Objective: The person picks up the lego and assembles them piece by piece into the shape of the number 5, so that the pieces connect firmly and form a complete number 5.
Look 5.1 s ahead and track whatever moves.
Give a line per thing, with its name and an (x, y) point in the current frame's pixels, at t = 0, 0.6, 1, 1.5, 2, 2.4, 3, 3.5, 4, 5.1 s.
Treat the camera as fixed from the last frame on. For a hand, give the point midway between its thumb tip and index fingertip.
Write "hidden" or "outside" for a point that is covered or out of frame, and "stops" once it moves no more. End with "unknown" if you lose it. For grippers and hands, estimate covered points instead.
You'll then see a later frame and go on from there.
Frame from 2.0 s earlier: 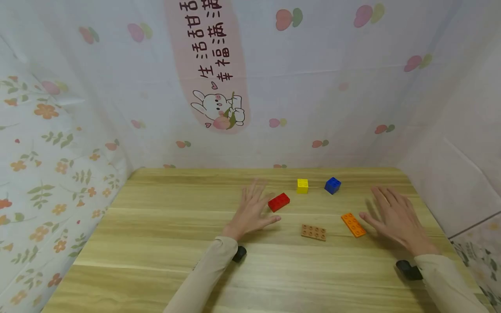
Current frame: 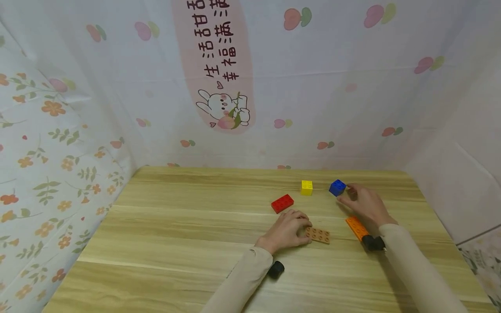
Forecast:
blue square lego brick: (337, 188) (337, 186) (338, 187) (340, 187) (337, 191) (334, 193) (332, 197) (331, 204) (328, 210) (327, 220)
right hand: (347, 193) (342, 189) (343, 189) (344, 188) (342, 191) (339, 194) (336, 198) (335, 204) (333, 210) (333, 221)

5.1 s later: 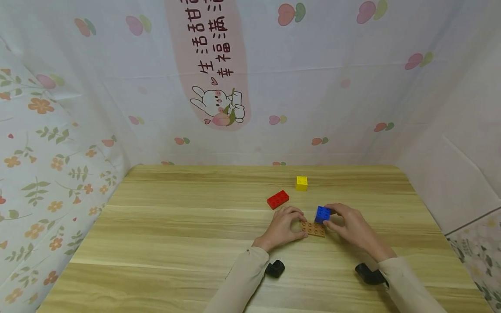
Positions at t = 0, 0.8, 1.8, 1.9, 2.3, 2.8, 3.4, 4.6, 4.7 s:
blue square lego brick: (323, 215) (323, 220) (322, 224) stops
right hand: (328, 216) (330, 220) (329, 225) stops

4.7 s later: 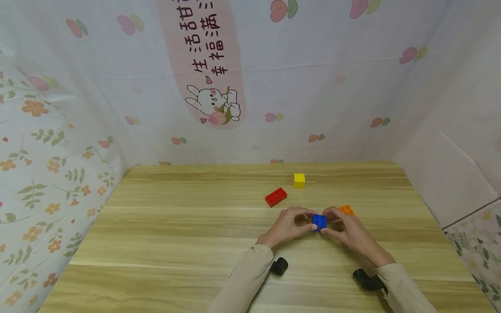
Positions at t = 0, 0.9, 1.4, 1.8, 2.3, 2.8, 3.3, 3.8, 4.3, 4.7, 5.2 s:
blue square lego brick: (319, 223) (319, 223) (318, 224) (318, 225) (318, 225) (316, 227) (313, 227) (289, 233) (279, 232) (279, 232) (279, 228)
tan flat lego plate: (308, 222) (308, 224) (307, 226) (307, 227) (306, 228) (305, 228) (301, 229) (277, 237) (268, 236) (268, 236) (269, 232)
red rectangular lego brick: (276, 197) (276, 197) (276, 197) (276, 197) (276, 197) (276, 197) (275, 197) (275, 197) (276, 198) (282, 200) (291, 205)
left hand: (321, 222) (315, 222) (309, 226) (310, 228) (310, 228) (309, 229) (306, 230) (282, 238) (272, 238) (273, 238) (272, 234)
right hand: (325, 224) (324, 225) (323, 226) (313, 206) (294, 199) (287, 194) (285, 194) (283, 195) (285, 198) (291, 200) (300, 206)

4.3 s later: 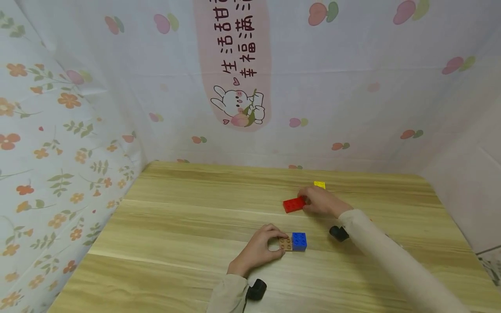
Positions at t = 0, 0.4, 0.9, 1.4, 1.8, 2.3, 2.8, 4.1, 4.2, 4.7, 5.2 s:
blue square lego brick: (299, 241) (300, 241) (300, 236) (300, 231) stops
tan flat lego plate: (287, 244) (288, 244) (288, 240) (289, 234) (289, 231) stops
red rectangular lego brick: (294, 204) (301, 207) (311, 214) (314, 217) (314, 216) (315, 216) (312, 219) stops
left hand: (290, 246) (290, 246) (289, 241) (290, 235) (290, 232) (292, 231) (295, 226) (302, 221) stops
right hand: (304, 205) (311, 208) (320, 215) (324, 219) (325, 218) (326, 218) (323, 221) stops

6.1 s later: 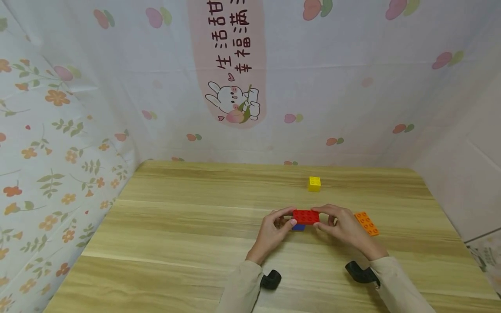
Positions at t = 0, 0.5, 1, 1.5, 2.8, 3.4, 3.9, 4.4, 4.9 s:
red rectangular lego brick: (306, 217) (305, 217) (306, 217) (305, 217) (294, 211) (293, 215) stops
left hand: (298, 216) (298, 217) (299, 221) (298, 220) (287, 211) (286, 215) stops
right hand: (317, 218) (316, 218) (317, 218) (315, 217) (307, 212) (305, 217) stops

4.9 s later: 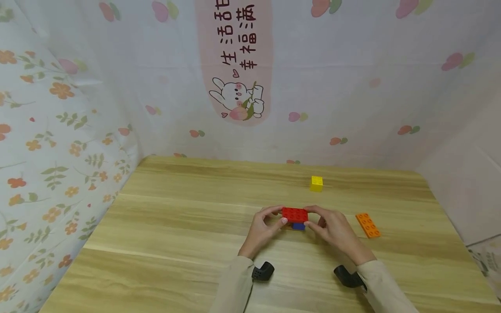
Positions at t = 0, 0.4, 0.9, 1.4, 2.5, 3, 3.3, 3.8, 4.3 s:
yellow square lego brick: (316, 183) (316, 183) (316, 183) (316, 183) (316, 183) (316, 183) (315, 183) (311, 184) (303, 190)
right hand: (307, 218) (306, 218) (307, 218) (308, 218) (325, 193) (323, 183) (322, 184) (319, 184) (310, 192)

